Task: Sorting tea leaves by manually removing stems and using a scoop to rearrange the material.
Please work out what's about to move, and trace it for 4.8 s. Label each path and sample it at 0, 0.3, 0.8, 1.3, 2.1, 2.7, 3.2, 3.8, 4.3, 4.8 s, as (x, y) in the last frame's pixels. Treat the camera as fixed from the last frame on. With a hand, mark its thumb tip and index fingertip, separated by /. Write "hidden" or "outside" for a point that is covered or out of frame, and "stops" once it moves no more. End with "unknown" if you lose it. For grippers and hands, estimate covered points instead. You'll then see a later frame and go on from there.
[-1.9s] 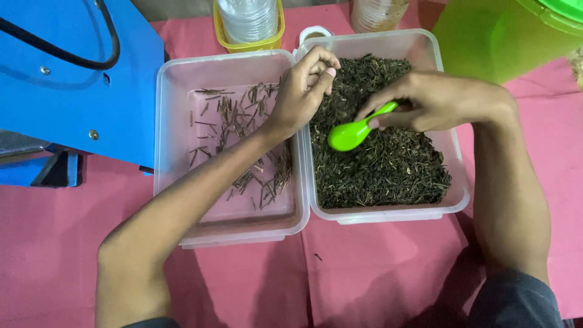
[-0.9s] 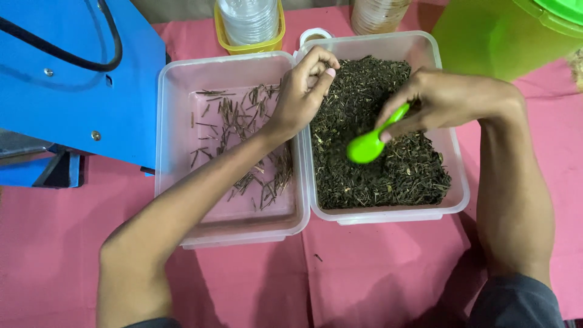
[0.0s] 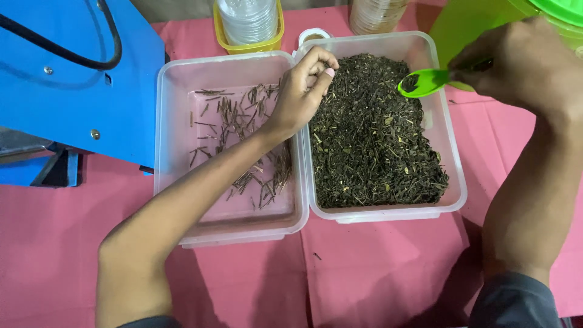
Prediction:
green plastic scoop: (435, 80) (417, 76) (407, 61) (385, 56) stops
left hand: (332, 70)/(337, 71) (333, 71)/(337, 71) (333, 71)/(337, 72) (334, 71)/(338, 72) (348, 83)/(351, 76) (356, 102)/(361, 90) (340, 72)/(343, 68) (344, 75)/(345, 50) (346, 76)/(349, 66) (349, 87)/(351, 76)
right hand: (457, 76)/(456, 65) (418, 70)/(426, 62) (405, 63)/(412, 53) (387, 84)/(389, 73) (368, 89)/(370, 85) (356, 103)/(365, 97) (365, 89)/(360, 83) (368, 95)/(360, 91) (362, 84)/(360, 76) (356, 85)/(357, 83)

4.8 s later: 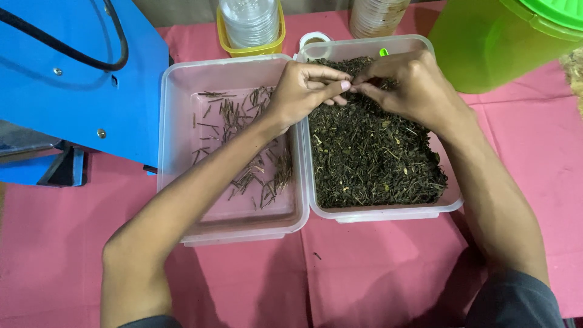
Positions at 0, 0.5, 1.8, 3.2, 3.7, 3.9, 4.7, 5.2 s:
left hand: (349, 90)/(350, 79) (349, 91)/(351, 78) (268, 96)/(275, 91) (334, 119)/(333, 105) (335, 100)/(342, 98) (333, 94)/(343, 85) (332, 97)/(334, 90) (340, 87)/(338, 83)
right hand: (355, 88)/(356, 85) (351, 82)/(354, 77) (281, 93)/(278, 89) (357, 96)/(341, 91) (353, 131)/(347, 112) (366, 107)/(348, 95) (346, 134)/(340, 116) (349, 97)/(348, 89)

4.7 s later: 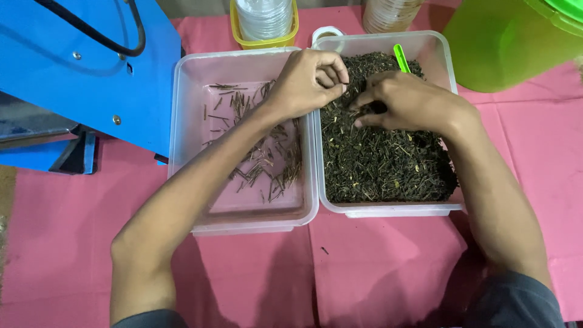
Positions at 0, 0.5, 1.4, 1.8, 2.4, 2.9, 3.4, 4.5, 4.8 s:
left hand: (343, 91)/(347, 83) (353, 80)/(350, 76) (356, 82)/(355, 75) (356, 83)/(357, 72) (351, 78)/(356, 66) (351, 76)/(353, 61) (357, 83)/(357, 75) (349, 79)/(356, 67) (351, 79)/(353, 70)
right hand: (357, 129)/(350, 111) (362, 91)/(360, 83) (366, 76)/(358, 79) (368, 81)/(357, 80) (365, 75)/(363, 74) (364, 78)/(362, 74) (363, 85)/(362, 84) (380, 90)/(364, 77) (359, 103)/(347, 68)

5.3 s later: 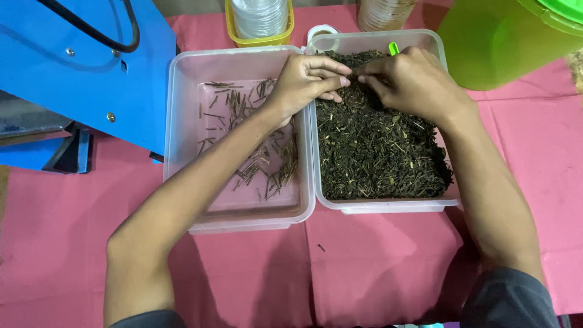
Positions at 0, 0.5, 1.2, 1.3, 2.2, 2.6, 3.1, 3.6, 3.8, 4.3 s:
green plastic scoop: (394, 49) (394, 49) (394, 49) (394, 49) (394, 49) (394, 49) (394, 49) (403, 53) (419, 50) (423, 38)
left hand: (347, 82)/(351, 72) (349, 80)/(352, 71) (350, 84)/(351, 73) (353, 84)/(352, 75) (343, 80)/(344, 78) (355, 85)/(356, 73) (357, 89)/(354, 84) (354, 90)/(352, 85) (347, 88)/(340, 87) (355, 90)/(357, 87)
right hand: (368, 79)/(356, 74) (374, 93)/(360, 90) (361, 80)/(358, 78) (363, 82)/(359, 80) (363, 104)/(353, 100) (361, 82)/(356, 78) (387, 76)/(390, 52) (403, 74)/(401, 51) (397, 67)/(396, 55) (402, 56)/(423, 61)

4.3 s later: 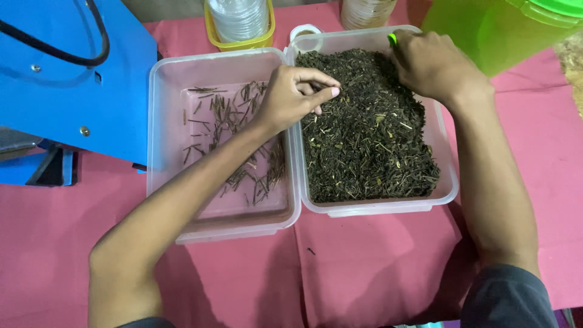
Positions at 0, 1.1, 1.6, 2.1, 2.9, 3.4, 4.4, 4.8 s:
green plastic scoop: (394, 40) (382, 40) (398, 96) (382, 74) (378, 155) (377, 81) (373, 181) (356, 156)
right hand: (385, 54)/(407, 58) (380, 48)/(384, 43) (384, 87)/(399, 88) (380, 48)/(369, 36) (373, 164)/(385, 162) (365, 72)/(377, 73) (386, 184)/(380, 173) (374, 156)/(364, 155)

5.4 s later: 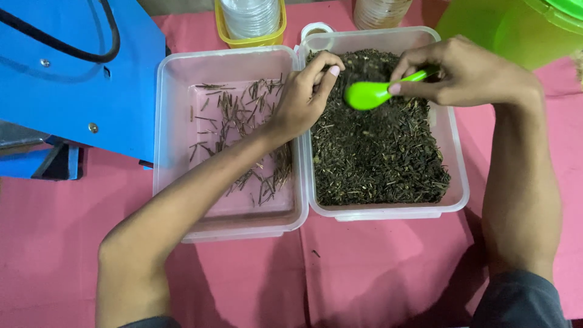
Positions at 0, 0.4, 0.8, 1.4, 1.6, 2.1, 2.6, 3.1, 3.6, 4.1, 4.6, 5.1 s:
green plastic scoop: (379, 91) (373, 180) (342, 165) (363, 111) (372, 85) (419, 31) (400, 77) (382, 53) stops
left hand: (337, 71)/(344, 72) (331, 61)/(337, 66) (342, 84)/(351, 83) (335, 65)/(339, 68) (338, 70)/(337, 76) (350, 98)/(354, 91) (348, 91)/(353, 84) (344, 75)/(351, 73) (345, 76)/(350, 77) (347, 85)/(350, 74) (353, 102)/(358, 80) (354, 103)/(352, 95)
right hand: (399, 95)/(391, 90) (387, 180)/(382, 179) (359, 161)/(352, 158) (386, 110)/(380, 104) (392, 77)/(391, 72) (418, 31)/(441, 29) (386, 79)/(397, 81) (370, 88)/(372, 64) (356, 112)/(354, 93) (370, 76)/(360, 70) (420, 107)/(393, 89) (390, 95)/(368, 88)

